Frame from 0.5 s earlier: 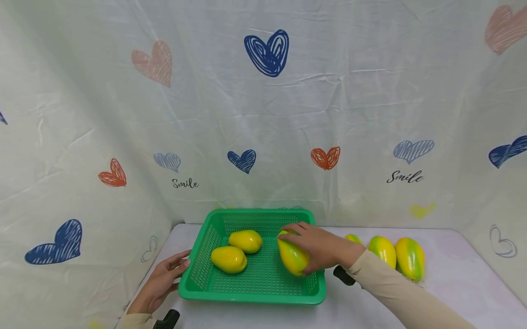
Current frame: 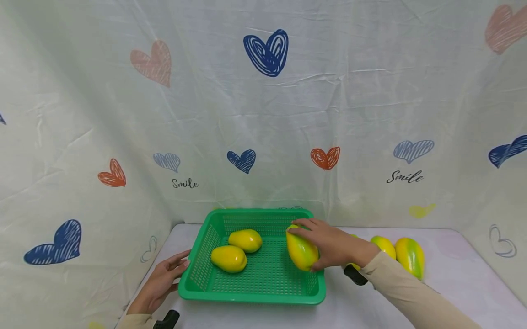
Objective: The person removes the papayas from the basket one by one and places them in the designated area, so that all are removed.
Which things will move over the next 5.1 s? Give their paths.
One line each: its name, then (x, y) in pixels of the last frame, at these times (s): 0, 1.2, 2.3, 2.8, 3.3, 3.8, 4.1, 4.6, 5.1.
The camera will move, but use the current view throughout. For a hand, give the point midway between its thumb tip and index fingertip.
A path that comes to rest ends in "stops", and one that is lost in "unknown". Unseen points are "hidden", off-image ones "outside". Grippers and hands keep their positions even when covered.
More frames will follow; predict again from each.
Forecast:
yellow-green papaya: (302, 249) (329, 244) (363, 278) (363, 301) (362, 302) (359, 301) (358, 301) (345, 297) (338, 298)
right hand: (297, 254) (328, 244) (358, 279) (356, 299) (354, 302) (354, 304) (353, 304) (352, 303) (349, 298)

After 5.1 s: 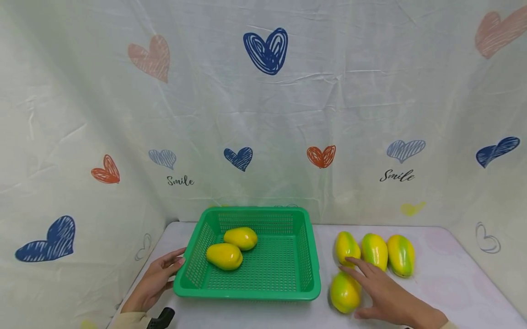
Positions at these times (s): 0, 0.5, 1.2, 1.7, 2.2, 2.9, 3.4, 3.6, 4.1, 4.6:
yellow-green papaya: (240, 238) (240, 238) (240, 238) (240, 238) (240, 239) (243, 239) (254, 248) (258, 250) (266, 254) (281, 248)
right hand: (343, 294) (324, 266) (273, 248) (256, 242) (241, 245) (238, 245) (249, 252) (253, 255) (259, 259) (275, 252)

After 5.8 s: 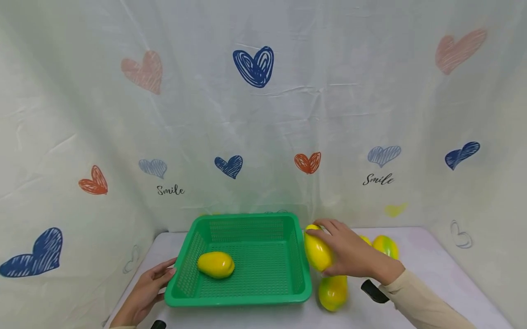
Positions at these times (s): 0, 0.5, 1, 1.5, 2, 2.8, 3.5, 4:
yellow-green papaya: (319, 249) (341, 257) (359, 268) (368, 281) (370, 293) (367, 296) (366, 295) (362, 292)
right hand: (313, 255) (335, 263) (352, 275) (361, 288) (362, 301) (362, 306) (360, 304) (359, 298)

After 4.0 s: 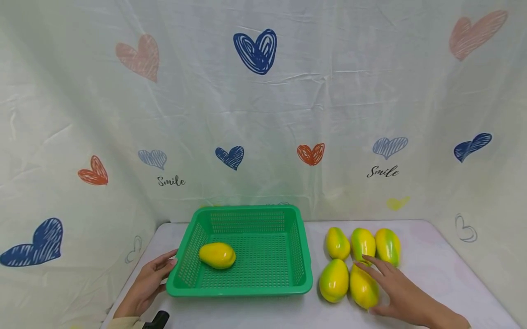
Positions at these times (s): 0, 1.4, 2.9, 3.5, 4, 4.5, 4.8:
right hand: (360, 291) (320, 262) (264, 265) (254, 266) (225, 255) (210, 261) (212, 263)

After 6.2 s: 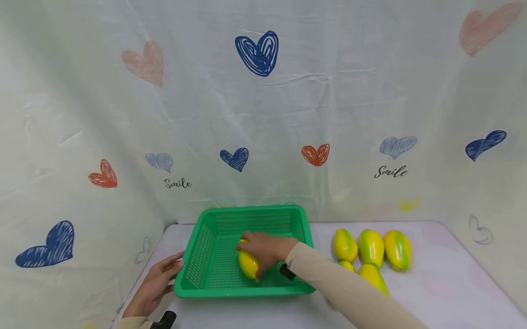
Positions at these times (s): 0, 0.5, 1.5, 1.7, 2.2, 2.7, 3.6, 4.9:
yellow-green papaya: (250, 260) (276, 251) (366, 256) (375, 259) (385, 264) (381, 275) (371, 282) (407, 282)
right hand: (242, 270) (268, 260) (357, 261) (367, 264) (378, 270) (374, 282) (364, 290) (400, 293)

